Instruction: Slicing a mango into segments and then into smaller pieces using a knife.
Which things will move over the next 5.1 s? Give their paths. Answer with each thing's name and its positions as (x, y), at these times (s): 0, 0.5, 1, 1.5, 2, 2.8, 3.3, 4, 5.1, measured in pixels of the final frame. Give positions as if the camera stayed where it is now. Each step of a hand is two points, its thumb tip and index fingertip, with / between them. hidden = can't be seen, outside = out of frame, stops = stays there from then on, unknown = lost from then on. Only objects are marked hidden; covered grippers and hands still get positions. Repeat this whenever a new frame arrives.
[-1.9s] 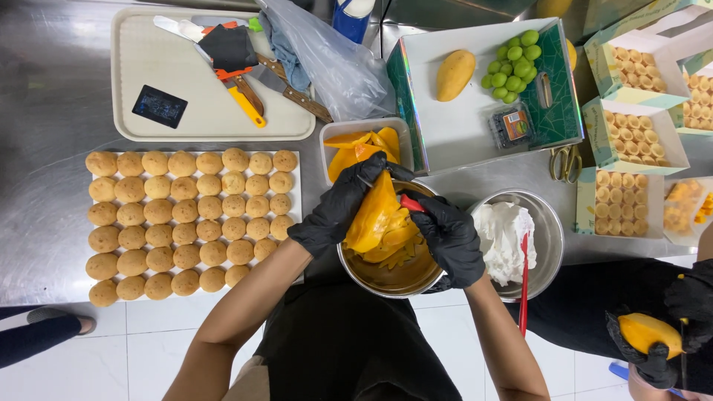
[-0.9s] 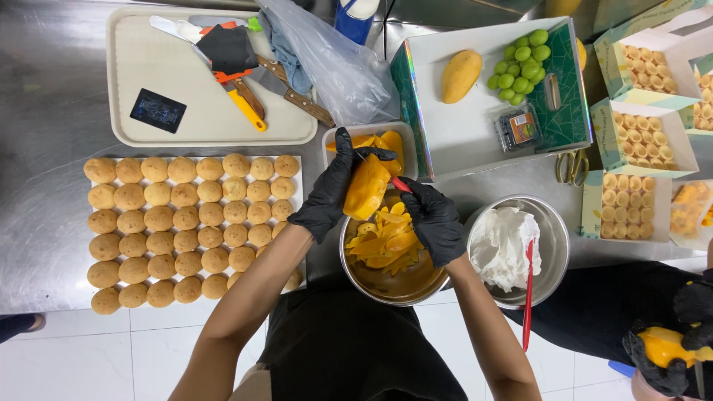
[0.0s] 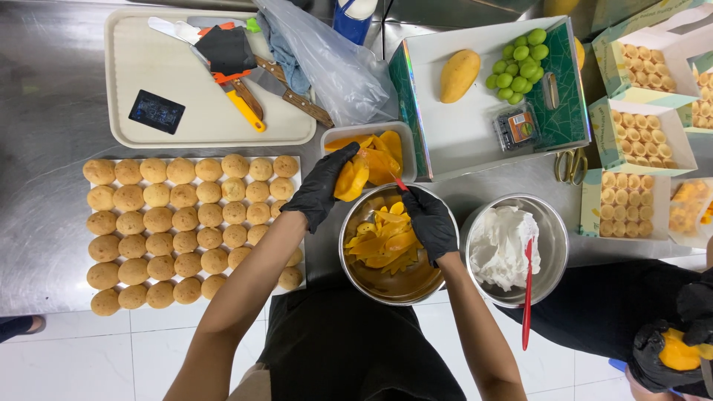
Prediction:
red-handled paring knife: (397, 180) (392, 188) (383, 220) (397, 234) (390, 242) (388, 228) (389, 224) (384, 227) (403, 225)
peeled mango with pit: (352, 178) (342, 172) (363, 168) (372, 181) (371, 182) (382, 188) (371, 186) (374, 193) (372, 205)
left hand: (351, 148)/(359, 152) (327, 146)/(362, 121) (355, 135)/(379, 130) (367, 138)/(386, 141) (366, 140)/(380, 147) (380, 143)/(382, 138) (366, 141)/(373, 139) (369, 147)/(377, 139) (369, 160)/(382, 156)
right hand: (403, 202)/(402, 194) (394, 213)/(385, 215) (398, 235)/(404, 209) (413, 248)/(419, 221) (409, 255)/(413, 227) (410, 239)/(416, 213) (410, 234)/(415, 208) (407, 235)/(408, 208) (421, 235)/(417, 207)

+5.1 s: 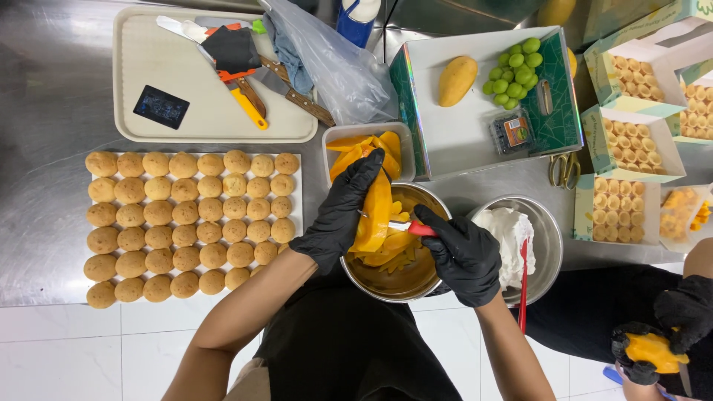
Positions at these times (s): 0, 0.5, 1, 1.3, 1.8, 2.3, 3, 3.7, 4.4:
red-handled paring knife: (405, 226) (407, 219) (396, 207) (391, 196) (388, 181) (392, 166) (387, 193) (450, 197) (451, 217)
peeled mango with pit: (375, 206) (379, 212) (379, 207) (375, 202) (374, 199) (364, 194) (350, 167) (384, 203) (400, 223)
steel bowl of mango peels: (396, 242) (396, 242) (396, 242) (396, 242) (396, 242) (396, 242) (396, 242) (407, 247) (410, 243)
left hand: (373, 162)/(386, 159) (374, 167)/(390, 182) (373, 163)/(391, 178) (369, 154)/(392, 172) (366, 156)/(382, 157) (355, 149)/(373, 154) (332, 132)/(353, 135) (397, 205)/(396, 186) (402, 234)/(403, 216)
right hand: (423, 236)/(420, 209) (421, 230)/(420, 204) (415, 219)/(413, 193) (411, 207)/(407, 183) (405, 195)/(401, 173) (409, 182)/(407, 169) (398, 211)/(395, 203) (458, 218)/(447, 226) (458, 234)/(444, 244)

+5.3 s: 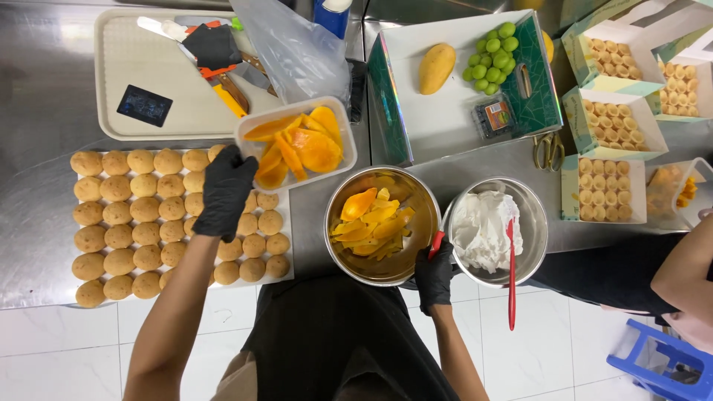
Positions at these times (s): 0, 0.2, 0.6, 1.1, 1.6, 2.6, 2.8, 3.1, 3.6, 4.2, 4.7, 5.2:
red-handled paring knife: (439, 235) (434, 228) (393, 162) (328, 82) (403, 199) (384, 220) (379, 226) (373, 248) (353, 237) (349, 244) (344, 233) (343, 231)
peeled mango with pit: (358, 204) (358, 204) (300, 144) (224, 63) (224, 63) hidden hidden hidden hidden hidden hidden hidden
steel bowl of mango peels: (382, 226) (372, 218) (311, 155) (232, 95) stops
clear plastic tub of mango pieces: (296, 145) (256, 165) (195, 250) (318, 232) (333, 217) stops
peeled mango cheek: (317, 150) (283, 169) (231, 246) (338, 239) (347, 226) (329, 206) (330, 207) (343, 219) (329, 215) stops
left hand: (255, 161)/(253, 159) (213, 187)/(208, 187) (140, 277)/(139, 271) (284, 237)/(276, 236) (320, 220)/(306, 207) (337, 215)/(334, 199) (332, 214)/(339, 198) (331, 204)/(343, 195) (318, 200)/(330, 185) (306, 196)/(321, 191) (308, 200)/(324, 191) (312, 203)/(327, 193)
right hand: (422, 249)/(437, 241) (412, 246)/(418, 242) (370, 185)/(376, 178) (316, 113)/(318, 92) (394, 224)/(391, 213) (374, 240)/(369, 231) (379, 246)/(366, 239) (375, 265)/(364, 260) (363, 262)/(359, 255) (366, 272)/(360, 269) (351, 256)/(341, 258) (349, 251)/(338, 255)

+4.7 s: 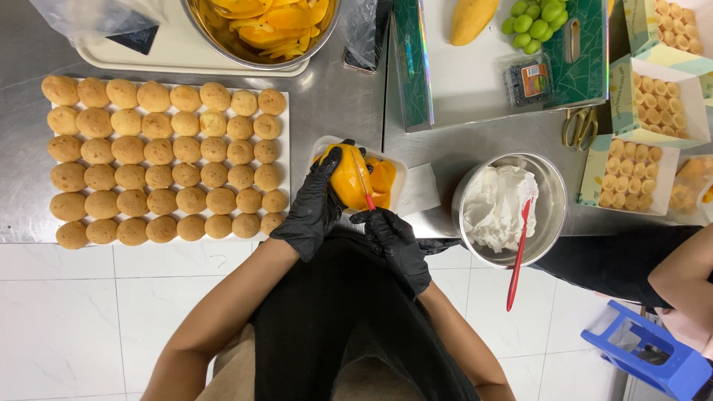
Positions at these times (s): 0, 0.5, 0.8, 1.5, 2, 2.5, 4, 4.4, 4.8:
peeled mango cheek: (349, 176) (349, 176) (347, 176) (341, 175) (340, 172) (339, 164) (335, 168) (342, 176) (341, 177)
left hand: (333, 153)/(350, 143) (338, 157)/(353, 146) (343, 159)/(358, 149) (343, 153)/(358, 143) (340, 147)/(356, 137) (326, 136)/(347, 126) (310, 137)/(337, 122) (324, 148)/(352, 137) (327, 152)/(350, 139)
right hand: (373, 218)/(361, 219) (371, 214)/(358, 216) (369, 209)/(358, 211) (366, 208)/(351, 214) (364, 208)/(348, 216) (363, 216)/(350, 219) (378, 234)/(374, 226) (375, 216)/(367, 211) (371, 228)/(369, 211)

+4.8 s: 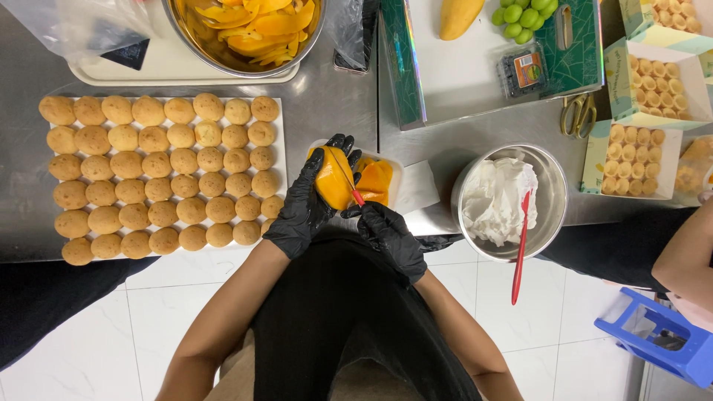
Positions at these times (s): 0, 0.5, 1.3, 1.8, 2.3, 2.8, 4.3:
peeled mango cheek: (333, 177) (336, 181) (332, 177) (331, 175) (330, 178) (323, 188) (329, 174)
left hand: (318, 153)/(341, 139) (319, 156)/(347, 144) (312, 151)/(337, 138) (307, 148)/(333, 135) (306, 152)/(330, 137) (303, 158)/(326, 147) (304, 142)/(343, 136)
right hand: (368, 227)/(365, 210) (362, 211)/(353, 213) (367, 203)/(353, 211) (358, 209)/(352, 209) (359, 208)/(357, 205) (374, 224)/(376, 209) (351, 210)/(339, 212)

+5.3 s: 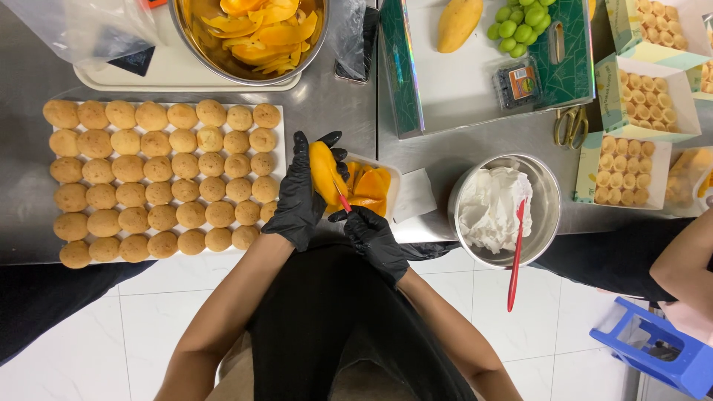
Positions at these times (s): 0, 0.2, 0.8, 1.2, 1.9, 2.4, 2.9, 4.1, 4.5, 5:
red-handled paring knife: (342, 198) (341, 198) (343, 202) (342, 201) (354, 210) (377, 190) (363, 177) (368, 172) (373, 177) (354, 196)
peeled mango cheek: (326, 174) (325, 173) (318, 169) (321, 171) (322, 170) (341, 191) (348, 200) (352, 201) (329, 196) (334, 170)
left hand: (298, 137)/(336, 136) (296, 134)/(335, 134) (285, 131)/(325, 125) (288, 130)/(333, 125) (291, 129)/(324, 116) (320, 152)/(348, 155) (336, 171)/(352, 174) (346, 198)/(349, 177) (326, 181)/(334, 170) (313, 149)/(332, 136)
right hand: (348, 216)/(335, 219) (350, 218)/(337, 219) (352, 225)/(341, 222) (353, 223)/(342, 219) (363, 230)/(353, 227) (360, 215)/(365, 197) (360, 201)/(359, 189) (371, 198)/(363, 195) (371, 193)/(371, 188) (366, 222)/(362, 212)

